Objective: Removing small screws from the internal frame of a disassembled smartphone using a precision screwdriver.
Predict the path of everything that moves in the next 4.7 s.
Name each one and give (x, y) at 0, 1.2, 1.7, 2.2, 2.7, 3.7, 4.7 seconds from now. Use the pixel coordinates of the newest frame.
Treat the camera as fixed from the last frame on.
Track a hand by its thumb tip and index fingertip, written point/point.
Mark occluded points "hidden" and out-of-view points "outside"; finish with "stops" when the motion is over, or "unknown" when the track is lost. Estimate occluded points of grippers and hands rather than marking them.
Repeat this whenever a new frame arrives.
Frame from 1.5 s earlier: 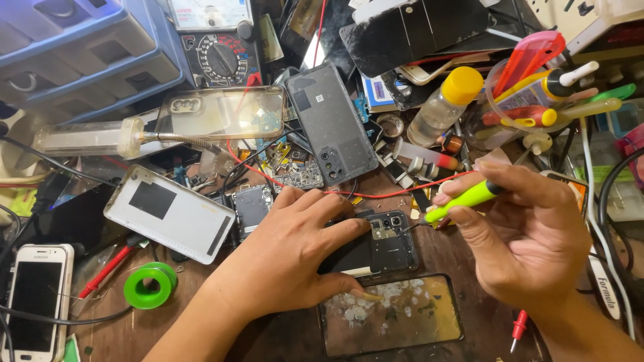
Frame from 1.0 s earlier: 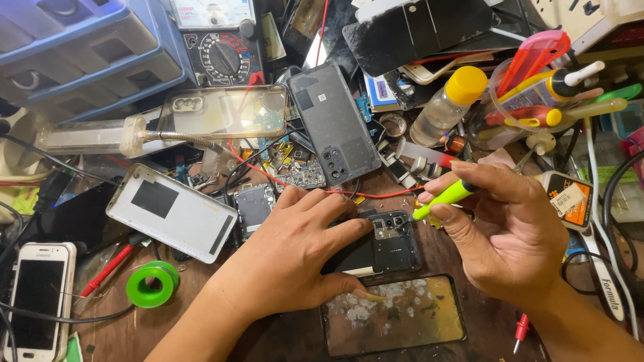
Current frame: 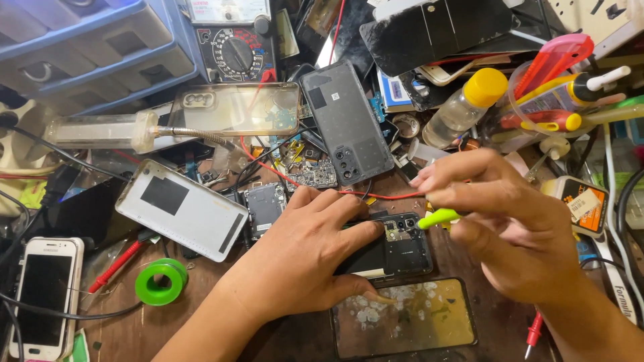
lime green precision screwdriver: (441, 216) (440, 214) (441, 210) (445, 216) (441, 209) (466, 183) (459, 203)
right hand: (457, 228)/(434, 204) (450, 255)/(443, 200) (464, 211)/(443, 193) (444, 229)/(454, 200) (450, 223)/(447, 187) (457, 194)/(492, 147) (446, 213)/(468, 169)

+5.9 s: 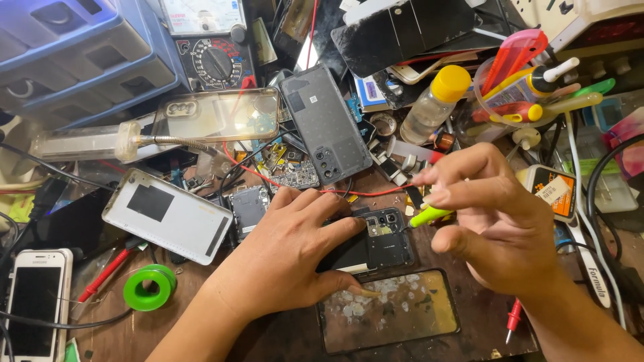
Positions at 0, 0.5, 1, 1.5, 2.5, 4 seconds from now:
left hand: (369, 289)/(358, 231) (368, 289)/(357, 231) (369, 290)/(358, 231) (367, 288)/(359, 229) (367, 288)/(356, 232) (334, 283)/(309, 220)
right hand: (441, 243)/(440, 200) (458, 199)/(430, 185) (443, 225)/(438, 201) (446, 239)/(441, 203) (447, 222)/(435, 208) (435, 224)/(438, 183)

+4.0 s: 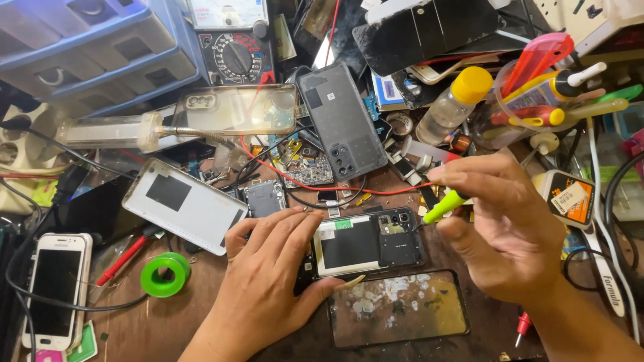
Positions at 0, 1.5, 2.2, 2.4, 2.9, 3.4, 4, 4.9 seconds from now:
lime green precision screwdriver: (445, 205) (459, 190) (428, 211) (428, 212) (430, 217) (425, 225) (401, 235) (405, 229)
right hand: (448, 223)/(453, 182) (453, 193)/(487, 154) (422, 225)/(445, 182) (421, 224)/(443, 181) (421, 231)/(443, 194) (409, 235)/(429, 201) (416, 254)/(413, 232) (423, 258)/(416, 221)

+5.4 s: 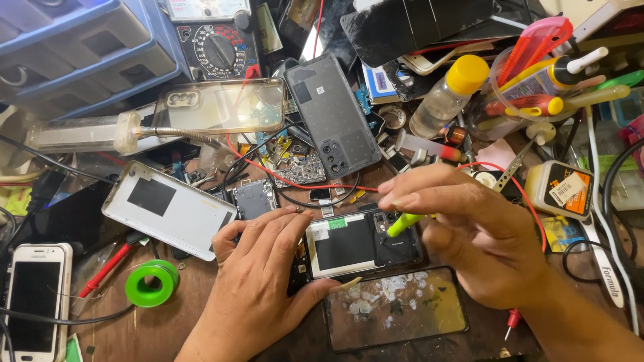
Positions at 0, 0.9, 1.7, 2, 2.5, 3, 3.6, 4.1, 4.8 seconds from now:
lime green precision screwdriver: (406, 222) (408, 220) (406, 231) (407, 220) (458, 166) (455, 161) (442, 163) (454, 160) (466, 187)
left hand: (338, 278)/(313, 215) (338, 278)/(313, 215) (338, 278)/(313, 215) (338, 278)/(312, 214) (345, 286)/(314, 218) (395, 307)/(355, 232) (400, 288)/(367, 223) (397, 287)/(363, 227) (391, 288)/(367, 245)
right hand: (434, 233)/(404, 209) (439, 219)/(408, 199) (416, 242)/(420, 221) (403, 231)/(407, 200) (453, 168)/(493, 130) (439, 156)/(482, 131) (429, 158)/(465, 132) (438, 155)/(483, 127) (450, 179)/(490, 148)

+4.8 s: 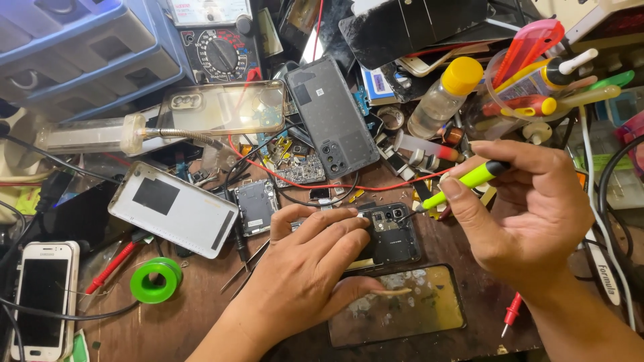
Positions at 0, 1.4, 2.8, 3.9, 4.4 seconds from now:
lime green precision screwdriver: (460, 186) (369, 336) (271, 327) (327, 283) (329, 280)
metal tweezers: (251, 261) (251, 261) (470, 209) (468, 228) (459, 222)
left hand: (387, 285)/(363, 244) (403, 300)/(381, 275) (291, 291)/(293, 259) (378, 283)/(351, 238) (369, 272)/(349, 240)
right hand: (444, 179)/(482, 148) (441, 178)/(448, 174) (586, 180)/(573, 183) (438, 229)/(443, 221) (430, 223)/(433, 218)

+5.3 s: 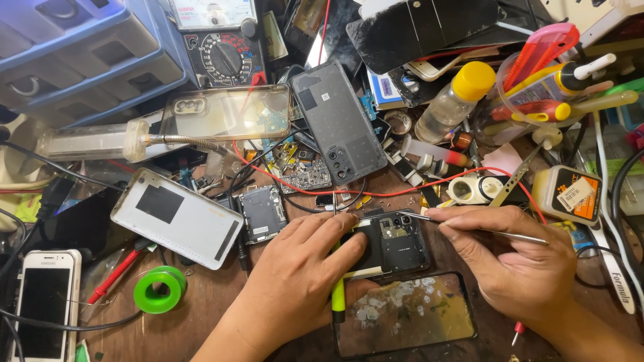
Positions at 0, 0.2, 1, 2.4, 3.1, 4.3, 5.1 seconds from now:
lime green precision screwdriver: (338, 289) (338, 289) (344, 294) (343, 300) stops
metal tweezers: (475, 227) (474, 227) (472, 222) (489, 230) (486, 233) (418, 206) (416, 206)
right hand: (442, 229)/(448, 223) (444, 228)/(448, 223) (445, 227)/(449, 224) (458, 229)/(464, 221) (458, 230)/(463, 225) (422, 214)/(438, 209) (429, 214)/(435, 201)

